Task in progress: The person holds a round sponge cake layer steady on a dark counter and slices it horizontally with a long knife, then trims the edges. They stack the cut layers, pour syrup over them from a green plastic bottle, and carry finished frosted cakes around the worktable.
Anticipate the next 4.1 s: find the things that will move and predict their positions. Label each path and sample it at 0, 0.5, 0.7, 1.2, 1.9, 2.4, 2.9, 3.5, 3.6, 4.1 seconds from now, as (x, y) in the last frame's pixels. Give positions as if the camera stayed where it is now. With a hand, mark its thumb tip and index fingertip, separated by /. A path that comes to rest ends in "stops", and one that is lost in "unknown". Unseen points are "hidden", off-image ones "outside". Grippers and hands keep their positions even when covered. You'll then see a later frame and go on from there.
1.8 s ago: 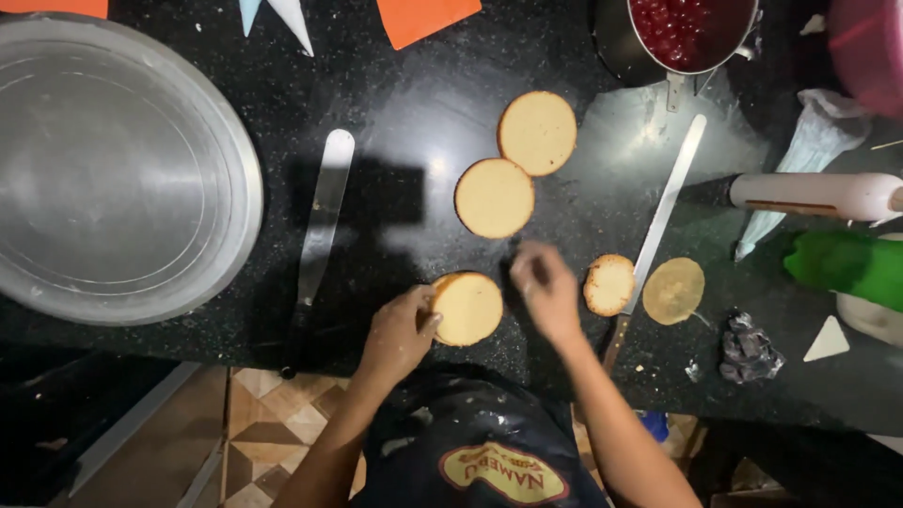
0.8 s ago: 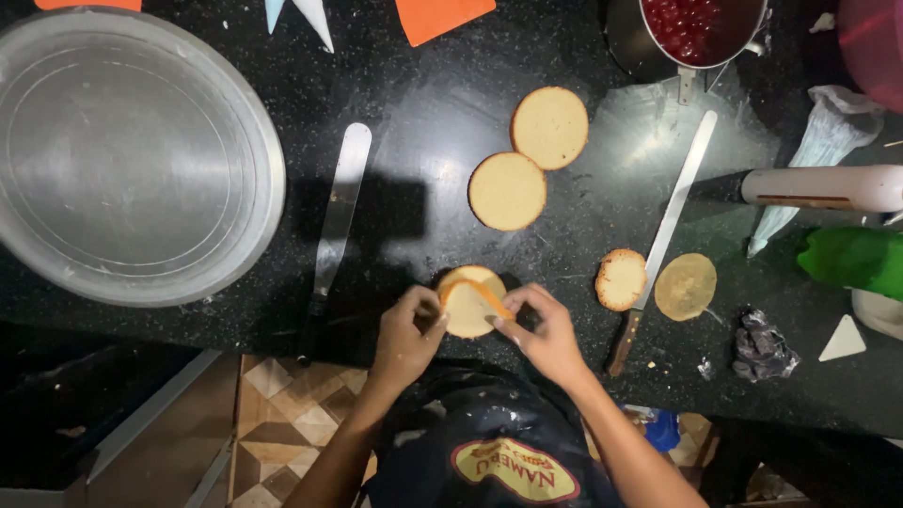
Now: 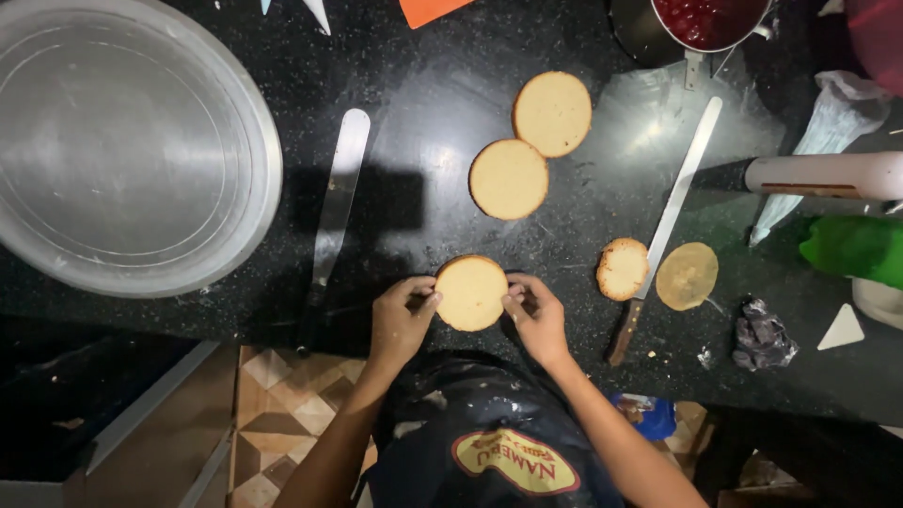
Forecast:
round sponge cake layer: (552, 113) (552, 113) (552, 113) (552, 113) (470, 282) (457, 288) (470, 292) (504, 246) (534, 183) (531, 112)
round sponge cake layer: (508, 179) (508, 179) (508, 179) (508, 179) (508, 179) (508, 179) (508, 179) (508, 179) (508, 179) (526, 173)
round sponge cake layer: (470, 292) (470, 293) (470, 294) (485, 299) (431, 292) hidden hidden hidden (468, 292) (468, 292)
left hand: (439, 296)/(434, 282) (430, 294)/(431, 284) (431, 296)/(430, 283) (475, 300)/(466, 272) (422, 285)/(430, 264) (420, 289)/(418, 271) (432, 301)/(429, 285) (471, 253)/(466, 233) (492, 194)/(488, 171) (523, 162)/(507, 135)
right hand: (505, 300)/(506, 283) (507, 298)/(507, 285) (510, 296)/(505, 287) (571, 165)/(587, 149) (498, 313)/(492, 299) (488, 304)/(491, 273) (506, 299)/(508, 281) (536, 246)/(549, 234) (569, 185)/(583, 169) (558, 129)/(572, 98)

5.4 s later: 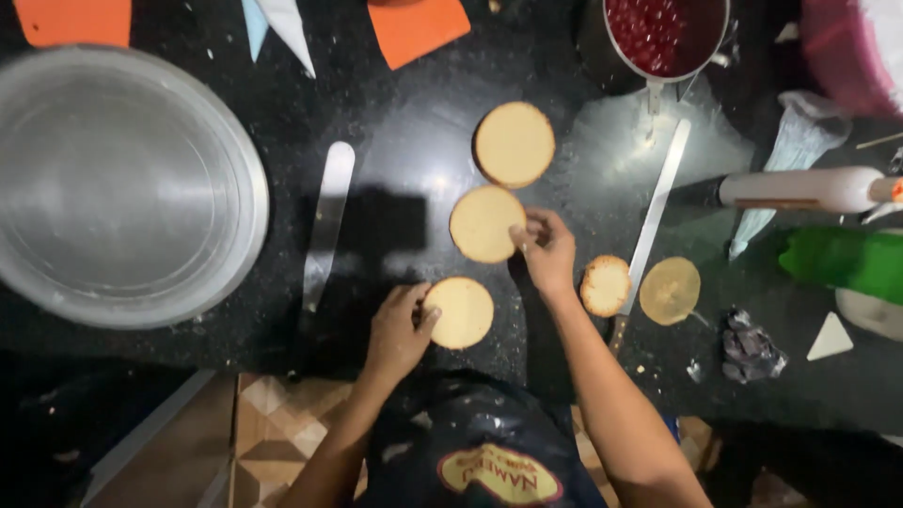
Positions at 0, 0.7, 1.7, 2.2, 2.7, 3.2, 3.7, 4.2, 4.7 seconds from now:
round sponge cake layer: (457, 312) (455, 300) (461, 286) stops
green plastic bottle: (847, 261) (847, 261) (847, 261) (741, 302) (745, 217) (784, 165) (794, 134) (775, 155) (739, 190)
left hand: (437, 311)/(427, 286) (444, 298)/(434, 264) (852, 401)/outside (836, 397)/(859, 390) (534, 215)/(523, 145) (532, 236)/(536, 165) (527, 229)/(532, 150) (518, 266)/(520, 190) (496, 314)/(497, 240)
right hand: (512, 234)/(521, 221) (519, 275)/(526, 253) (653, 337)/(670, 324) (759, 344)/(730, 306) (735, 221)/(736, 187) (709, 130)/(763, 102) (713, 101)/(762, 68) (714, 153)/(727, 110) (642, 195)/(684, 156)

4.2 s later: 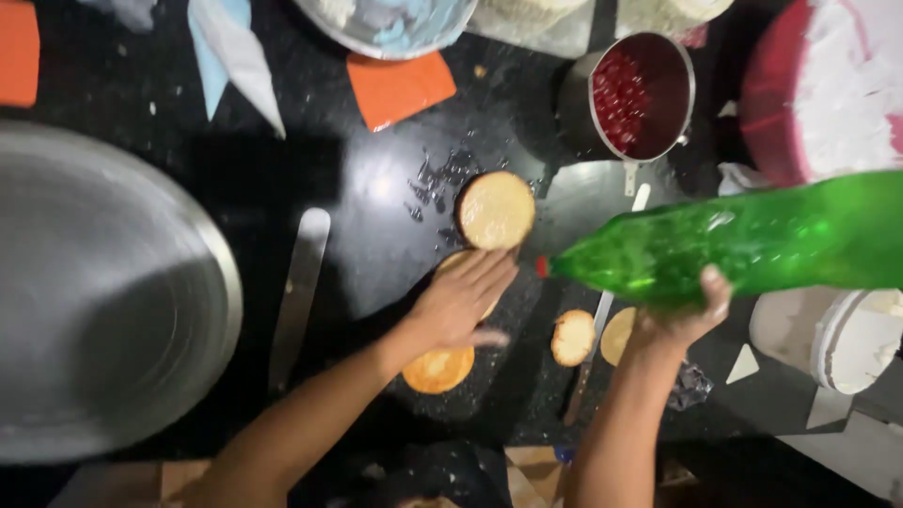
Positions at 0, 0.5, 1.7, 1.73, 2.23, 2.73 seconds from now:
green plastic bottle: (734, 243) (706, 277) (638, 336) (638, 331) (649, 320) (702, 333)
left hand: (503, 342)/(504, 263) (481, 391)/(481, 313) (425, 458)/(434, 390) (420, 454)/(426, 384) (424, 448)/(426, 389) (299, 405)/(264, 378)
right hand: (705, 273)/(712, 224) (641, 310)/(676, 269) (582, 410)/(634, 365) (580, 410)/(634, 365) (606, 383)/(646, 354) (742, 386)/(741, 353)

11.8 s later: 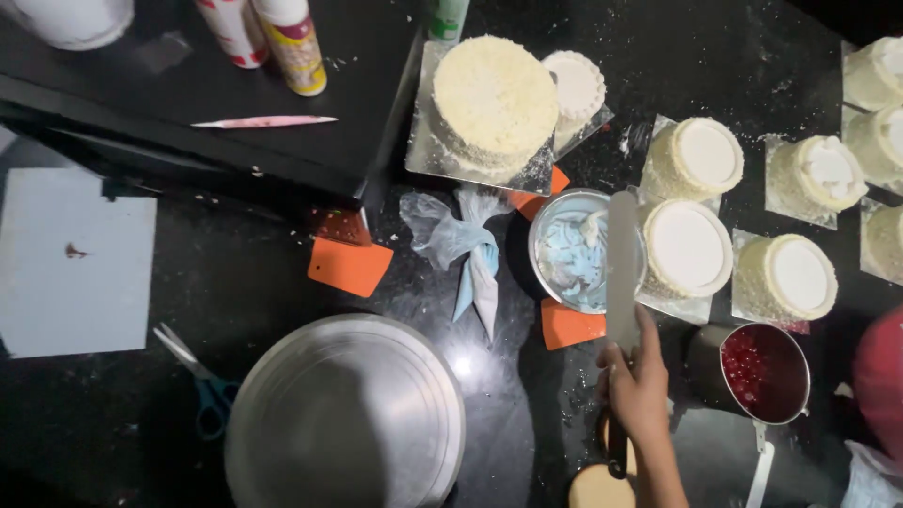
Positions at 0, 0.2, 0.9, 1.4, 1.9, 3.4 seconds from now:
metal icing spatula: (621, 299) (594, 296) (600, 289) (703, 419) outside outside
large pale yellow frosted cake on silver board: (492, 102) (492, 102) (499, 106) (536, 254) outside outside
right hand: (608, 348)/(635, 305) (592, 350)/(615, 301) (591, 341)/(615, 293) (669, 488)/(716, 450) outside outside

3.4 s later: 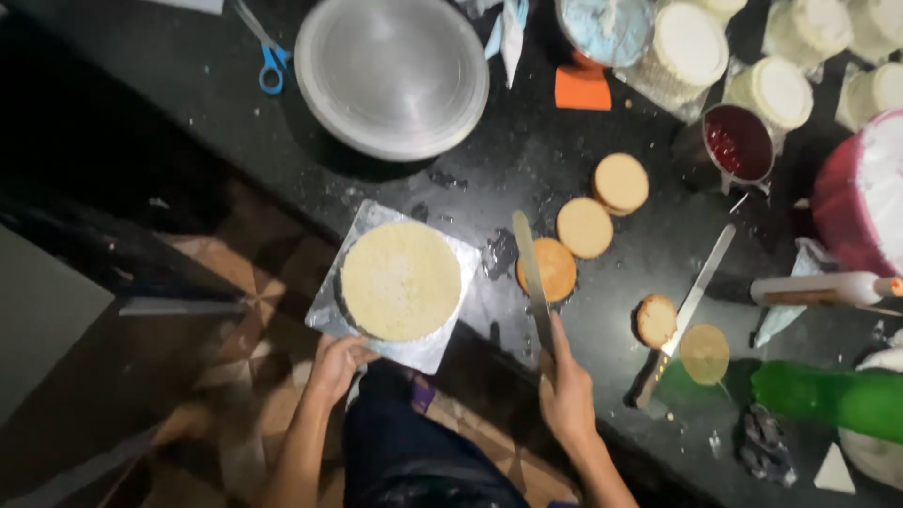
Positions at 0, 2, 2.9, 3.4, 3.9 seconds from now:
metal icing spatula: (536, 294) hidden hidden hidden (745, 157)
large pale yellow frosted cake on silver board: (401, 281) outside outside outside outside
left hand: (358, 336)/(364, 321) outside outside outside outside

